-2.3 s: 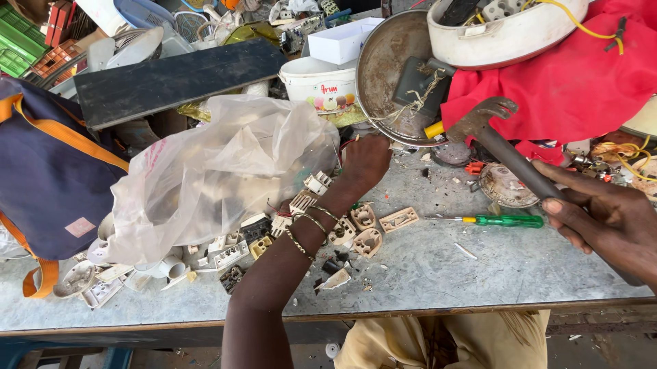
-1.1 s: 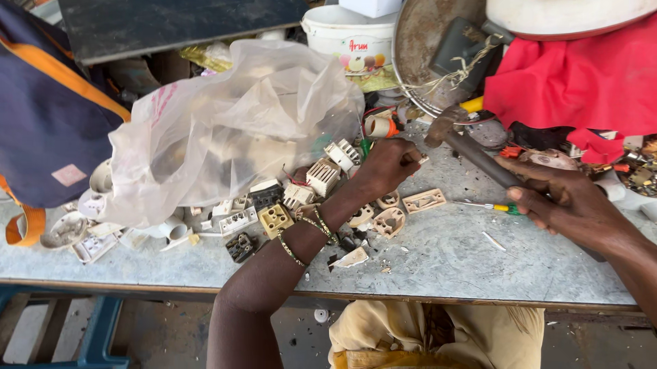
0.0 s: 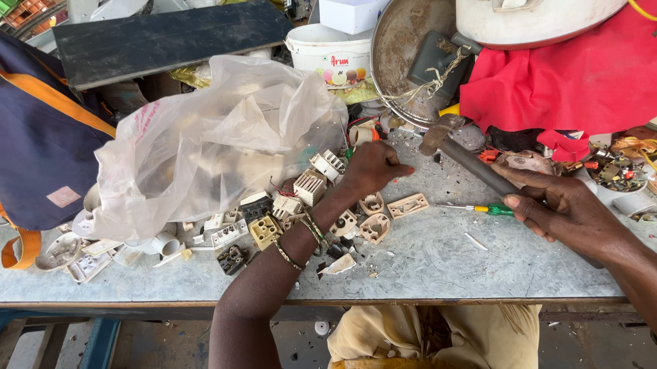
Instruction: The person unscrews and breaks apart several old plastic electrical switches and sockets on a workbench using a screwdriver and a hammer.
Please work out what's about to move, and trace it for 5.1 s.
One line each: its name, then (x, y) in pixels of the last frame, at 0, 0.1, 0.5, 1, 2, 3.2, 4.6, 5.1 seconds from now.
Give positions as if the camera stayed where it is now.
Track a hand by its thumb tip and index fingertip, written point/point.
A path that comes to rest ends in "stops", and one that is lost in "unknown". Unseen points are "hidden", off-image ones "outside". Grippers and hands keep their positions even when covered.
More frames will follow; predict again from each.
claw hammer with dark handle: (480, 171) (480, 173) (458, 174) (468, 164) (461, 162) (467, 156) (555, 169) (481, 161)
small white plastic switch piece: hidden hidden (405, 169) (404, 165) (388, 158) stops
left hand: (411, 172)/(392, 174) (413, 176)/(394, 176) (400, 185)/(395, 154) (399, 171)/(402, 161) (394, 181)/(385, 156) (404, 167)/(392, 150) (432, 140)/(424, 139) (381, 162)/(373, 158)
right hand: (504, 202)/(500, 168) (501, 203)/(496, 170) (486, 206)/(478, 174) (493, 201)/(486, 166) (483, 192)/(476, 159) (490, 189)/(484, 156) (580, 205)/(576, 169) (512, 193)/(503, 160)

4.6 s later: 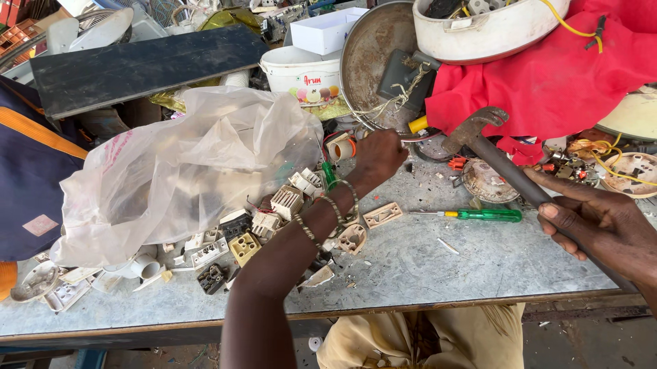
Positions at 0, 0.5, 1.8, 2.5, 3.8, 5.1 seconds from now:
claw hammer with dark handle: (516, 178) (448, 172) (443, 177) (453, 179) (426, 182) (433, 173)
small white plastic switch piece: (352, 172) (352, 172) hidden (370, 173) stops
left hand: (405, 154)/(398, 153) (359, 176)/(351, 172) (365, 172)/(369, 171) (367, 178)/(373, 161) (351, 166)/(350, 166) (368, 194)/(368, 143)
right hand: (541, 211)/(535, 178) (477, 202)/(469, 171) (460, 203)/(455, 173) (472, 205)/(467, 174) (446, 208)/(439, 179) (452, 198)/(444, 167)

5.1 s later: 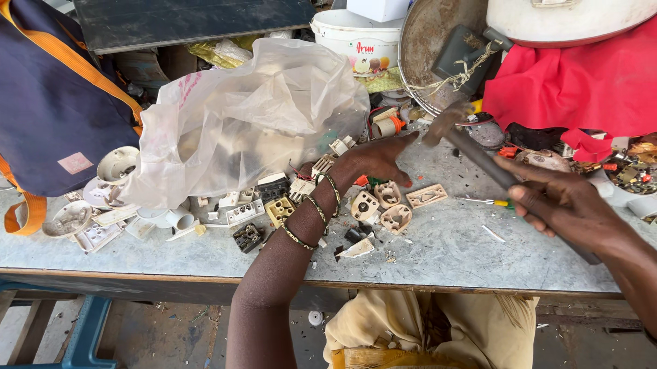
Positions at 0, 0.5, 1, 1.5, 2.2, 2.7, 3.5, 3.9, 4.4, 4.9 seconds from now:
claw hammer with dark handle: (490, 166) (544, 169) (494, 173) (494, 160) (473, 177) (507, 167) (496, 161) (479, 173) (489, 169) (487, 174)
left hand: (408, 182)/(413, 130) (425, 136)/(427, 132) (398, 146)/(416, 127) (398, 146)/(419, 126) (400, 148)/(420, 128) (417, 152)/(418, 146) (406, 157)/(426, 131) stops
right hand: (509, 193)/(501, 162) (571, 206)/(564, 169) (518, 200)/(508, 167) (510, 198)/(500, 163) (495, 205)/(487, 174) (527, 193)/(519, 160) (509, 195)/(500, 162) (499, 199)/(492, 169) (509, 198)/(503, 167) (508, 202)/(501, 171)

